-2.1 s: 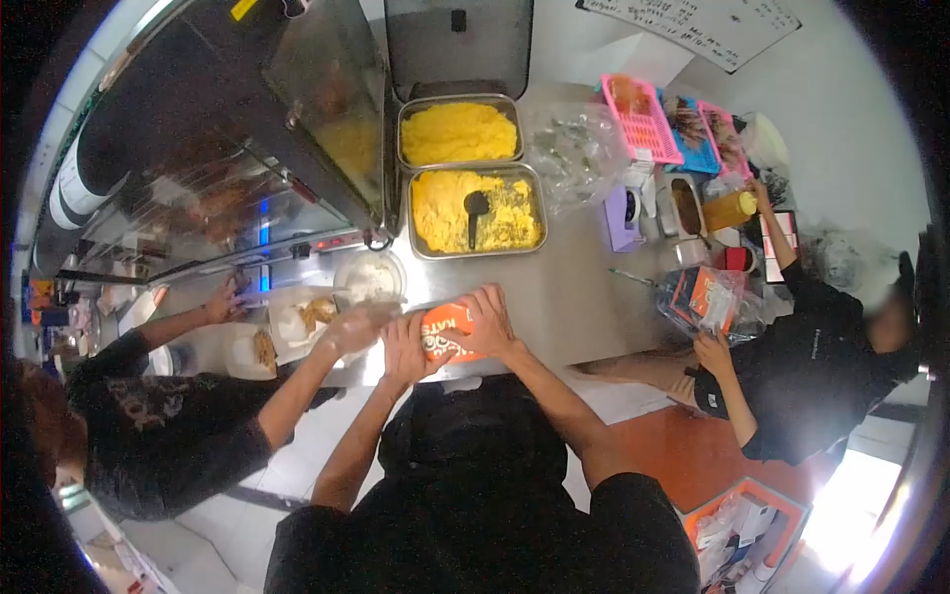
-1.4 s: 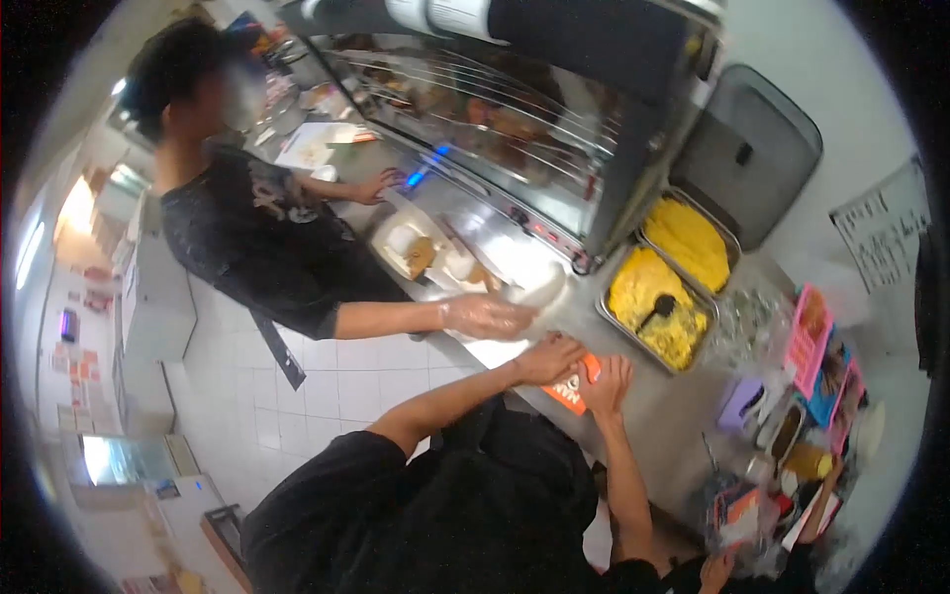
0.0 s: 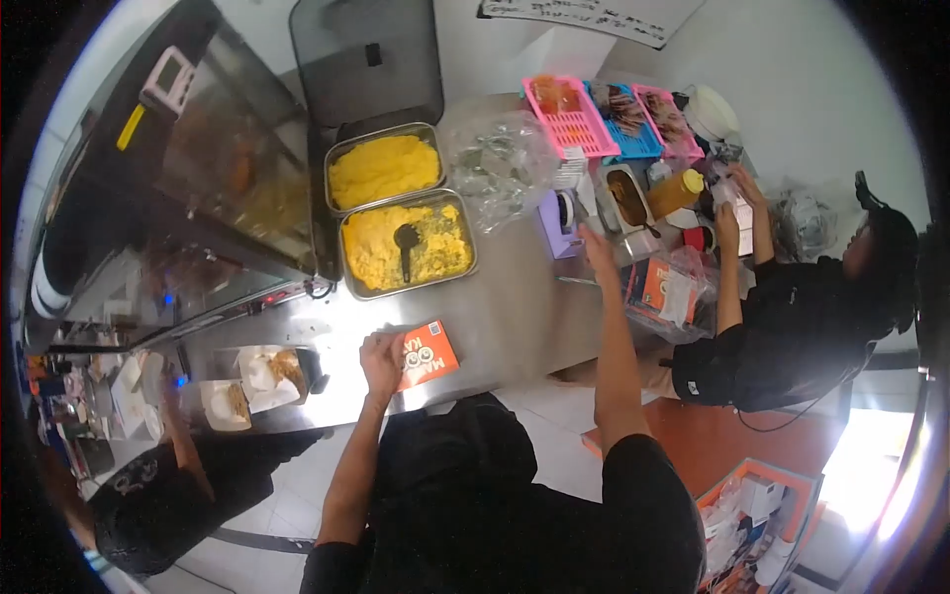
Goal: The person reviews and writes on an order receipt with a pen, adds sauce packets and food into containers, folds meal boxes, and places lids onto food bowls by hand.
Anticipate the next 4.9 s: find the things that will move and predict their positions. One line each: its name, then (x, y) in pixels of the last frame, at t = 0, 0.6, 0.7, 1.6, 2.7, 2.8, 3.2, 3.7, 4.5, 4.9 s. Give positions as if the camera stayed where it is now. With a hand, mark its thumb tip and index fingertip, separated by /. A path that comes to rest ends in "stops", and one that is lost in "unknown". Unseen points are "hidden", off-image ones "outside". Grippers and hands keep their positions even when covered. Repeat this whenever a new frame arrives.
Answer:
closed orange meal box: (425, 353) (470, 324) (464, 326) (399, 365) (366, 397) (366, 397) (366, 397) hidden hidden hidden
open meal box with rice and chicken: (273, 376) (273, 376) (273, 376) (273, 376) (279, 377) (284, 375) (287, 374) (293, 373) (294, 372) (326, 358)
open meal box with rice and chicken: (226, 404) (226, 404) (226, 404) (226, 404) (212, 414) (211, 413) (207, 408) (207, 408) (228, 400) (242, 395)
printed order receipt: hidden hidden hidden hidden (242, 442) (245, 442) (266, 439) (292, 435) (290, 423) (289, 416)
left hand: (401, 338)/(398, 341) (413, 326)/(413, 324) (412, 331)/(412, 326) (376, 346)/(371, 338) (241, 458)/(242, 456) (239, 460)/(243, 457) (244, 445)/(245, 443) (263, 409)/(269, 406) (258, 394)/(253, 389) (273, 383)/(274, 380)
right hand: (582, 228)/(577, 238) (574, 276)/(573, 278) (544, 283)/(540, 281) (465, 366)/(447, 317) (309, 413)/(315, 383) (303, 405)/(313, 378) (321, 378)/(319, 367) (322, 359)/(327, 357) (324, 357)/(332, 360) (365, 348)/(373, 343)

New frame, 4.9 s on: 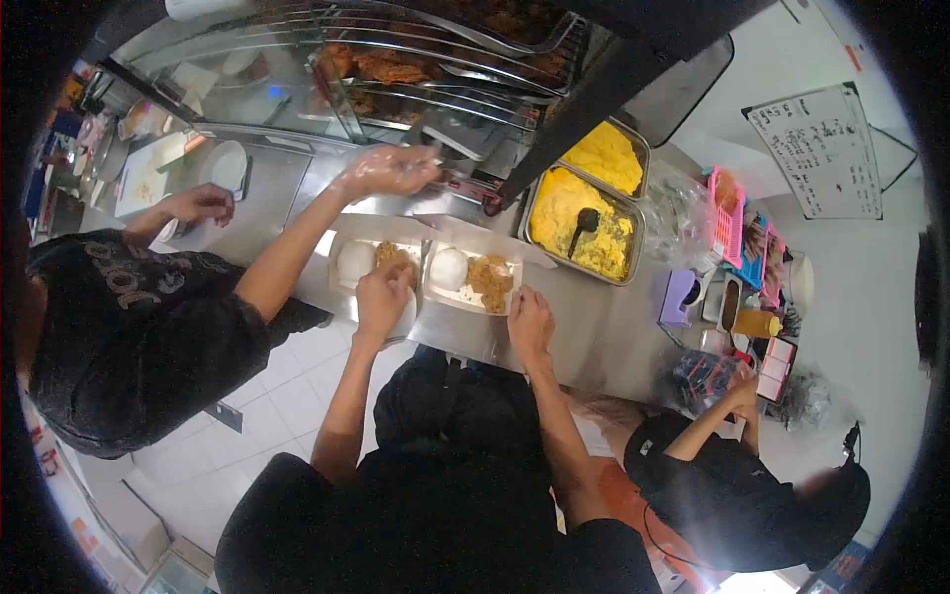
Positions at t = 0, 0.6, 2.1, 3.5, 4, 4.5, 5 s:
open meal box with rice and chicken: (472, 278) (509, 299) (486, 284) (472, 274) stops
printed order receipt: (402, 315) (448, 317) (435, 311) (606, 305) (555, 301) (558, 290) (552, 282)
left hand: (408, 271)/(406, 267) (467, 265)/(452, 273) (400, 278)/(399, 279) (618, 328)/(603, 256) (561, 293)/(559, 282) (568, 262)/(561, 268) (560, 256)/(548, 257)
right hand: (517, 293)/(522, 292) (551, 306)/(551, 307) (528, 296)/(530, 303) (619, 301)/(611, 294) (599, 231)/(606, 233) (584, 231)/(599, 236) (582, 230)/(588, 236)

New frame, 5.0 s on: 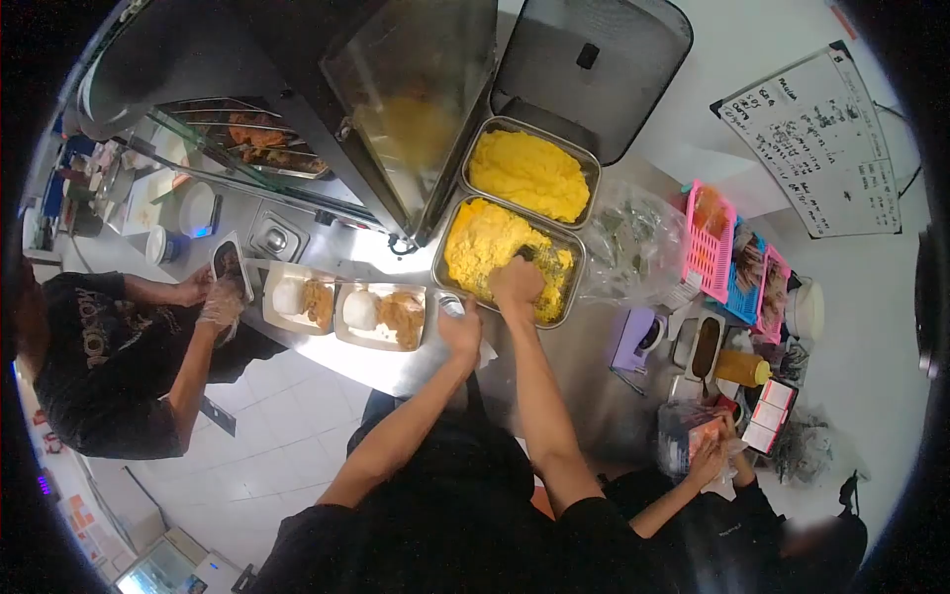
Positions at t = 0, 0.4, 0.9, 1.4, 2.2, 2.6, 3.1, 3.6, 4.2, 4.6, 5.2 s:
printed order receipt: (465, 324) (461, 317) (460, 317) (455, 317) (414, 381) (340, 404) (368, 384) (466, 302) (463, 302) (460, 302) (458, 310)
black serving scoop: (524, 257) (537, 241) (471, 272) (459, 277) (514, 278) (398, 315) (437, 306) (460, 247) (490, 241) (459, 276) (473, 277)
left hand: (473, 296)/(462, 297) (471, 296)/(454, 295) (470, 297)/(458, 295) (465, 299)/(463, 300) (413, 340)/(421, 341) (324, 376)/(329, 371) (378, 364)/(382, 366) (473, 296)/(453, 287) (473, 299)/(452, 285) (475, 299)/(456, 289) (466, 296)/(456, 292)
right hand: (502, 266)/(512, 273) (522, 256)/(523, 260) (480, 294)/(478, 291) (479, 295)/(477, 291) (518, 292)/(514, 294) (406, 340)/(401, 331) (439, 333)/(443, 323) (468, 271)/(468, 270) (493, 252)/(493, 247) (479, 286)/(480, 285) (485, 289)/(483, 284)

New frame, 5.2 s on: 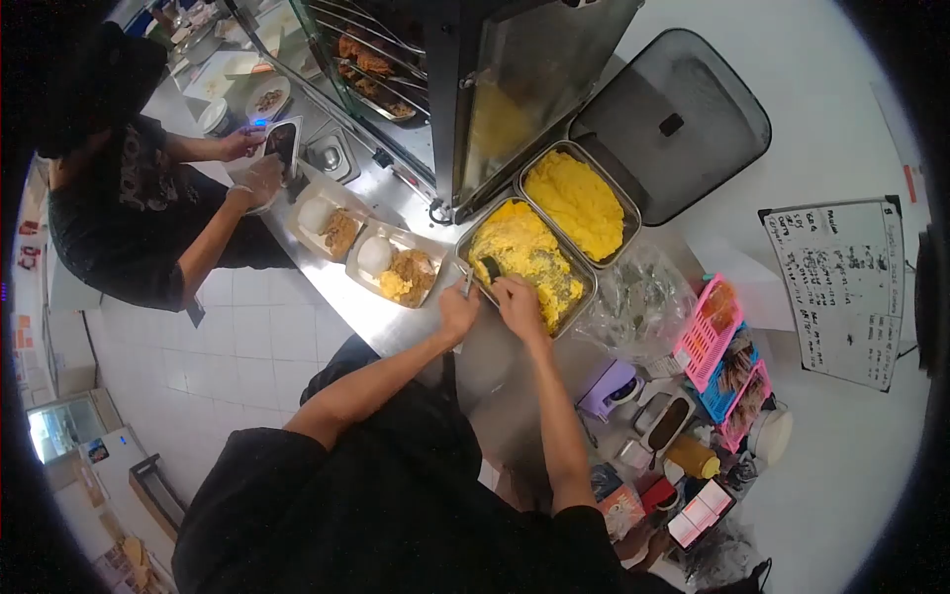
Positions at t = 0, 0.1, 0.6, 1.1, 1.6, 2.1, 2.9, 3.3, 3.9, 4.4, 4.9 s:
printed order receipt: (465, 293) (464, 298) (378, 321) (293, 282) (281, 265) (282, 273) (299, 272) (381, 263) (346, 272) (309, 273) (287, 281)
black serving scoop: (491, 269) (497, 274) (553, 296) (556, 304) (366, 252) (355, 241) (522, 282) (520, 267) stops
left hand: (478, 283)/(470, 276) (484, 288)/(478, 287) (393, 290)/(402, 292) (287, 247)/(299, 249) (281, 243)/(289, 241) (276, 255)/(286, 249) (290, 247)/(309, 242) (366, 210)/(409, 209) (312, 226)/(349, 213) (264, 223)/(309, 204) (246, 237)/(287, 215)
right hand: (498, 283)/(498, 278) (512, 282)/(507, 286) (555, 309)/(547, 312) (558, 318)/(551, 320) (350, 263)/(352, 265) (323, 258)/(325, 247) (518, 306)/(519, 306) (382, 303)/(378, 308) (639, 302)/(665, 300) (645, 286)/(667, 293) (648, 288)/(657, 287)

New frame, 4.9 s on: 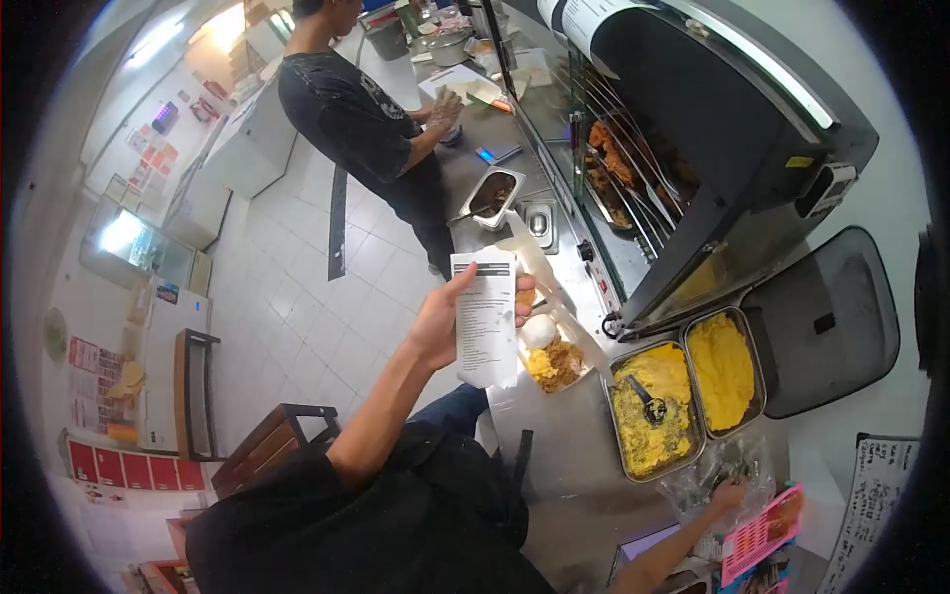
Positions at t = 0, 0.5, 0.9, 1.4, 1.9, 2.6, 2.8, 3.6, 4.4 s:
printed order receipt: (485, 318) (474, 313) (466, 308) (407, 262) (417, 246) (417, 249) (420, 261) (537, 353) (604, 430)
green sauce packet: hidden hidden hidden (563, 360) (571, 357) (522, 292) stops
green sauce packet: hidden hidden hidden (567, 371) (567, 383) (559, 344) (561, 358) hidden hidden
left hand: (471, 262)/(514, 266) (460, 260)/(495, 265) (464, 265)/(492, 274) (403, 228)/(424, 229) (416, 214)/(437, 220) (415, 220)/(437, 223) (423, 227)/(444, 233) (554, 287)/(598, 324) (653, 368)/(695, 396)
right hand: (737, 471)/(744, 474) (733, 509)/(732, 510) (598, 413)/(607, 412) (557, 374)/(573, 369) (566, 378)/(578, 379) (550, 334)/(561, 332) (549, 355)/(556, 358) (492, 391)/(488, 391) (537, 457)/(518, 457)

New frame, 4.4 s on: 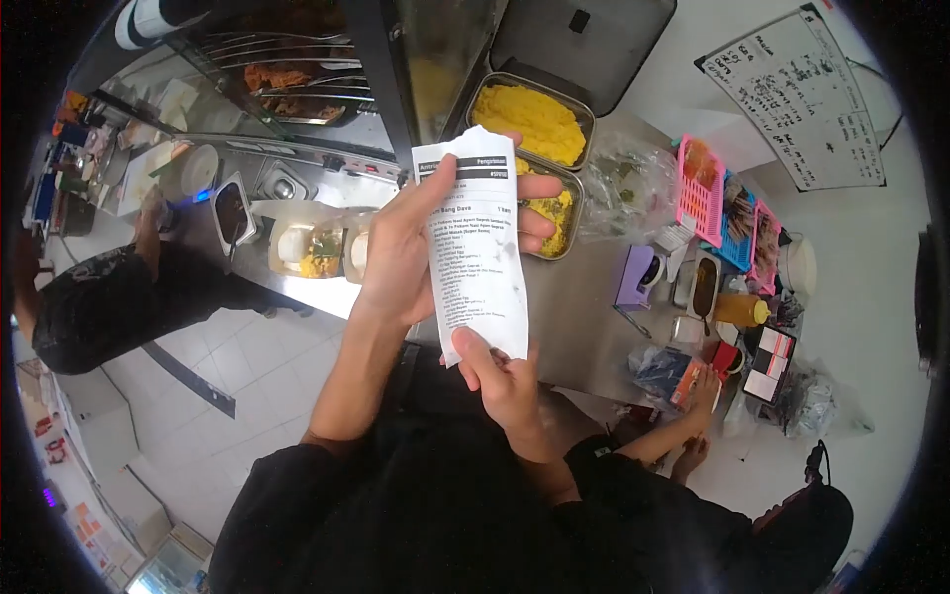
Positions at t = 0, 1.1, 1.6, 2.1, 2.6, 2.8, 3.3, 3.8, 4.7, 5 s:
printed order receipt: (475, 248) (523, 231) (539, 234) (548, 236) (589, 245) (607, 246) (651, 266) (655, 253) (645, 252) (644, 256)
orange sauce packet: hidden hidden hidden hidden hidden hidden (747, 182) (716, 173) (716, 175) (742, 182)
left hand: (443, 156)/(511, 139) (458, 146)/(568, 155) (483, 151)/(586, 174) (497, 152)/(593, 171) (546, 164)/(621, 186) (570, 169)/(634, 195) (636, 205)/(666, 228) (638, 204)/(658, 223) (626, 204)/(648, 221) (627, 206)/(649, 223)
right hand: (461, 331)/(452, 349) (495, 313)/(480, 323) (510, 323)/(498, 331) (520, 324)/(506, 329) (593, 318)/(552, 351) (641, 317)/(578, 315) (715, 253)/(712, 256) (706, 182)/(707, 186) (716, 181)/(715, 187) (734, 186)/(734, 180)

